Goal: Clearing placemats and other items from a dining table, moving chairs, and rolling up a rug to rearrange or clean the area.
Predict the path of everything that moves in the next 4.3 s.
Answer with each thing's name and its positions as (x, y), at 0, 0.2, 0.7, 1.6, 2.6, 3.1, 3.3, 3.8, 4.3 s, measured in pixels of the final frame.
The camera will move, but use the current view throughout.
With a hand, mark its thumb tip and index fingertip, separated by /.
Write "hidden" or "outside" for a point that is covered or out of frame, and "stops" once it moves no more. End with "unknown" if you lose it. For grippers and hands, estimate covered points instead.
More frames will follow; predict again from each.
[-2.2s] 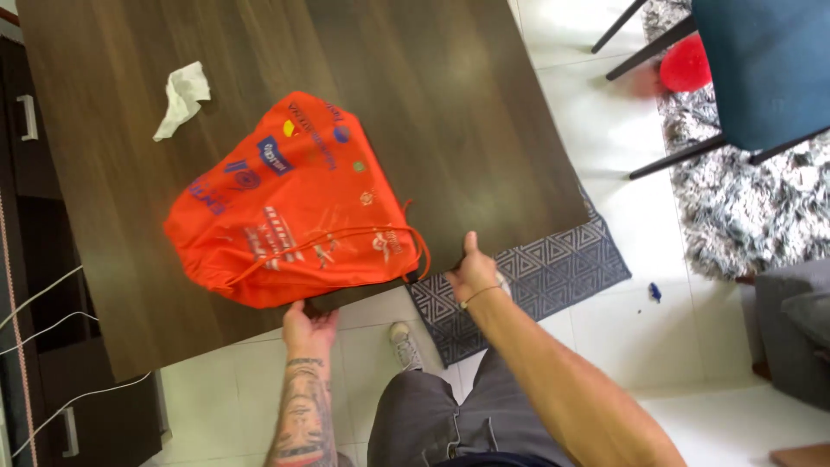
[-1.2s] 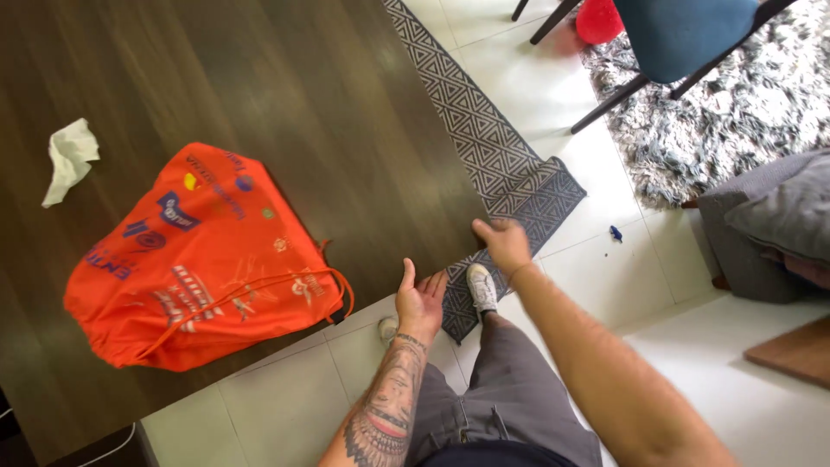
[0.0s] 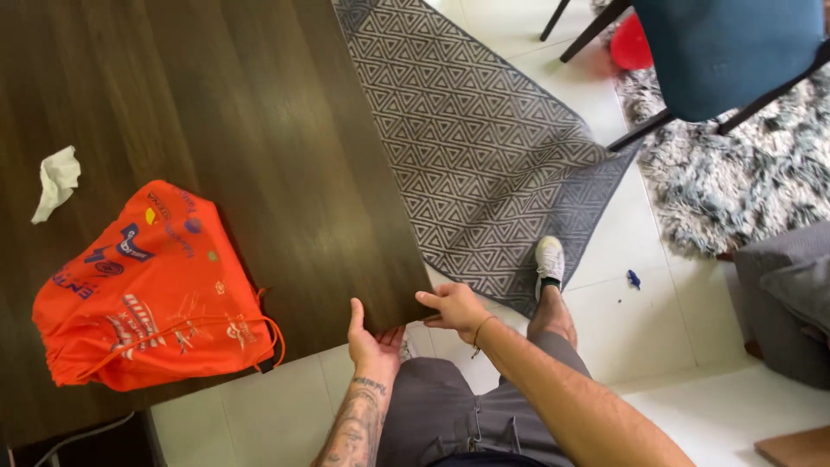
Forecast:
dark wooden dining table: (175, 175) (248, 193) (229, 236) stops
gray geometric patterned rug: (467, 149) (467, 149) (467, 149) (496, 126) (524, 189) (521, 224) (550, 161) (539, 185) (572, 132)
left hand: (354, 299)/(374, 302) (382, 327)/(401, 324) (593, 231)/(592, 239) (531, 237)/(528, 238) (561, 229)/(555, 217) (577, 311)/(542, 272) (596, 276)/(543, 233) (580, 296)/(547, 276) (451, 351)/(428, 340)
right hand: (421, 294)/(420, 301) (452, 303)/(453, 306) (647, 193)/(650, 188) (627, 133)/(629, 134) (696, 112)/(672, 143) (748, 86)/(727, 91) outside (696, 171)/(693, 154) (477, 355)/(459, 312)

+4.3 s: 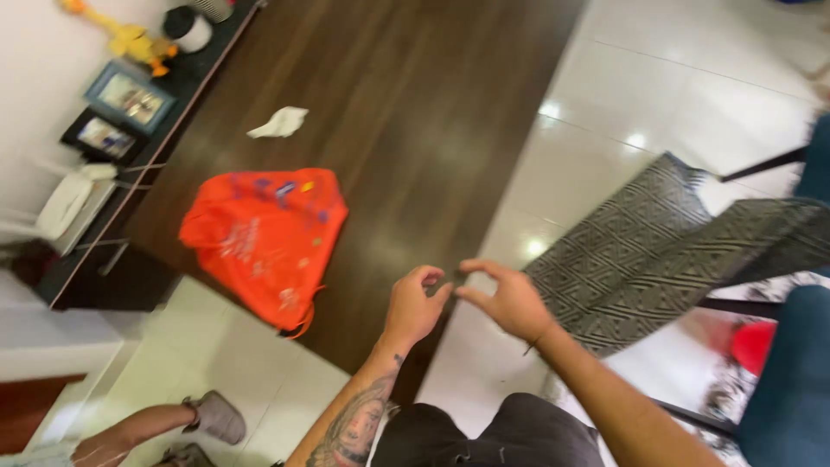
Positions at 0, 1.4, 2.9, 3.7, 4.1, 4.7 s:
orange drawstring bag: (266, 240) (285, 156) (267, 160) (263, 151) (305, 178) (480, 341)
crumpled white tissue: (280, 123) (280, 123) (40, 37) hidden hidden hidden
left hand: (451, 289)/(441, 277) (259, 156)/(271, 148) (182, 114)/(180, 114) (225, 115)/(243, 112) (293, 156)/(305, 145) (545, 271)/(577, 257)
right hand: (464, 294)/(469, 269) (362, 186)/(366, 191) (319, 162)/(328, 167) (322, 168)/(332, 170) (381, 239)/(426, 238) (519, 326)/(533, 325)

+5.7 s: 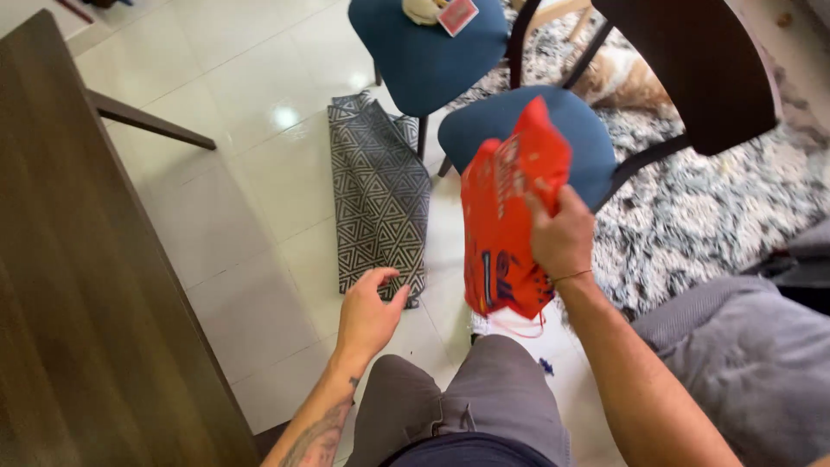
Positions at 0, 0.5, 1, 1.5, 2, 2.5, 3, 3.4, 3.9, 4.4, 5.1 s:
dark wooden dining table: (84, 285) (84, 285) (84, 285) (84, 285) (6, 157) outside outside (13, 105) (26, 76) stops
orange drawstring bag: (512, 214) (569, 117) stops
left hand: (408, 289)/(396, 273) (407, 271)/(394, 264) (325, 216)/(317, 217) (224, 169)/(217, 173) (208, 102)/(171, 84) (205, 100)/(168, 75) (210, 109)/(175, 86) (209, 117)/(176, 95) (228, 107)/(184, 82) (195, 175)/(170, 170) (205, 231)/(193, 231)
right hand: (530, 198)/(541, 193) (531, 220)/(550, 201) (372, 173)/(375, 171) (220, 54)/(230, 66) (200, 75)/(219, 87) (179, 63)/(204, 75) (192, 74)/(211, 86) (234, 68)/(241, 75) (322, 107)/(329, 110) (251, 118)/(258, 120) (224, 128)/(233, 133)

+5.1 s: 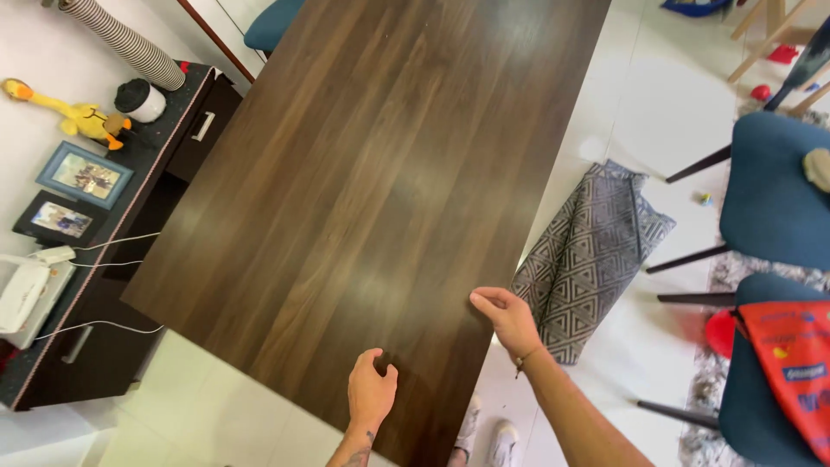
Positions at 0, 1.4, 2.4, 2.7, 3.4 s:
dark wooden dining table: (376, 195) (379, 112) (368, 144) stops
gray geometric patterned rug: (586, 257) (586, 257) (586, 257) (586, 257) (492, 257)
left hand: (390, 362)/(377, 348) (279, 256)/(290, 259) (305, 296)/(310, 300) (353, 348)/(358, 347) (444, 400)/(436, 372)
right hand: (475, 300)/(473, 296) (405, 309)/(402, 309) (384, 327)/(388, 332) (432, 371)/(439, 370) (554, 345)/(567, 349)

